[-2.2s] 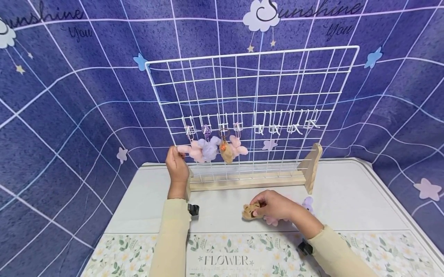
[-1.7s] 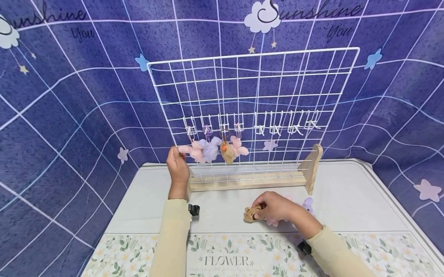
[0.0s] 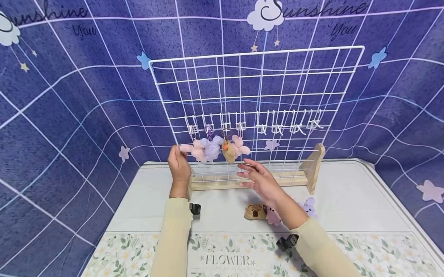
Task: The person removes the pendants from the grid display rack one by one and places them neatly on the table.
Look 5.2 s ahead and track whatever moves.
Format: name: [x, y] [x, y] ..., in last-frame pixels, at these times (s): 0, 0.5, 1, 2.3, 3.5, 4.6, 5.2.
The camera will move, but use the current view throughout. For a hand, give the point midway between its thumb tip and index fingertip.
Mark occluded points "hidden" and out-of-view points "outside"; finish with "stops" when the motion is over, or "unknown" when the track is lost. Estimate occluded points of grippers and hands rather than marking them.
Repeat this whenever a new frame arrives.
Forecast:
pink bunny plush pendant: [240, 146] [240, 146] [240, 146] [237, 159] [243, 167] [247, 168] [244, 172]
right hand: [241, 166] [239, 161] [238, 160] [232, 162] [233, 163] [239, 162] [236, 167]

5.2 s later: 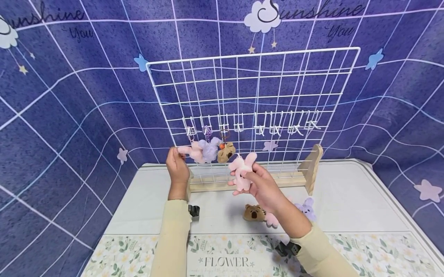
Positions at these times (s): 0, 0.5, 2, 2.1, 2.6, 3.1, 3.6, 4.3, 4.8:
pink bunny plush pendant: [242, 173] [239, 178] [237, 195] [237, 195] [238, 198] [238, 200] [237, 203] stops
right hand: [234, 168] [233, 176] [232, 184] [232, 184] [233, 186] [233, 188] [234, 191] stops

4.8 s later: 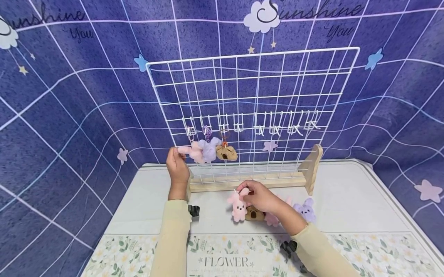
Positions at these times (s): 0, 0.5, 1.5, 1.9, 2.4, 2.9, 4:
right hand: [235, 194] [235, 198] [236, 199] [229, 188] [233, 166] [234, 153] [232, 155]

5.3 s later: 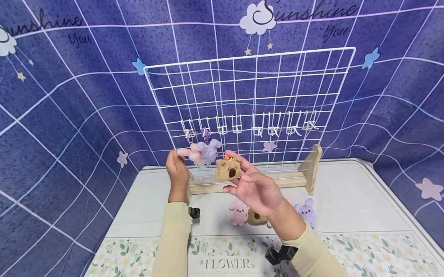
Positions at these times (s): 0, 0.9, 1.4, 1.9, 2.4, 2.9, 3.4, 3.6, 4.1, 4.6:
brown capybara plush pendant: [228, 170] [227, 184] [228, 185] [228, 187] [225, 190] [225, 192] [223, 198] stops
right hand: [229, 163] [219, 177] [218, 173] [218, 177] [216, 181] [216, 182] [215, 195] [216, 197] stops

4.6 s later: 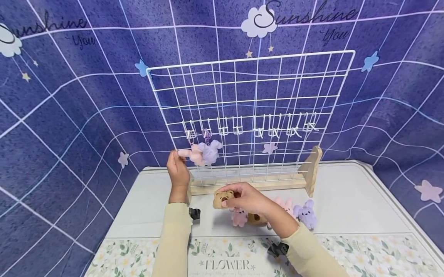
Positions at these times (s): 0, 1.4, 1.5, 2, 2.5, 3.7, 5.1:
brown capybara plush pendant: [223, 199] [224, 202] [225, 202] [224, 206] [224, 210] [222, 213] [221, 215]
right hand: [216, 199] [219, 204] [218, 204] [217, 208] [217, 212] [215, 215] [217, 219]

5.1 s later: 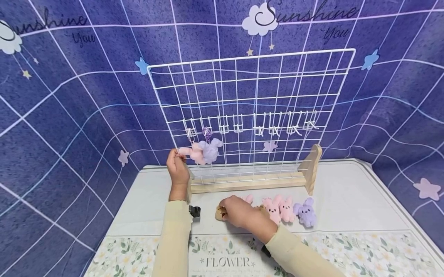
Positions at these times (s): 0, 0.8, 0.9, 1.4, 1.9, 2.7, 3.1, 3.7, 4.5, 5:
right hand: [217, 217] [221, 218] [222, 217] [224, 218] [221, 211] [203, 173] [197, 169] [200, 166] [211, 155] [210, 153]

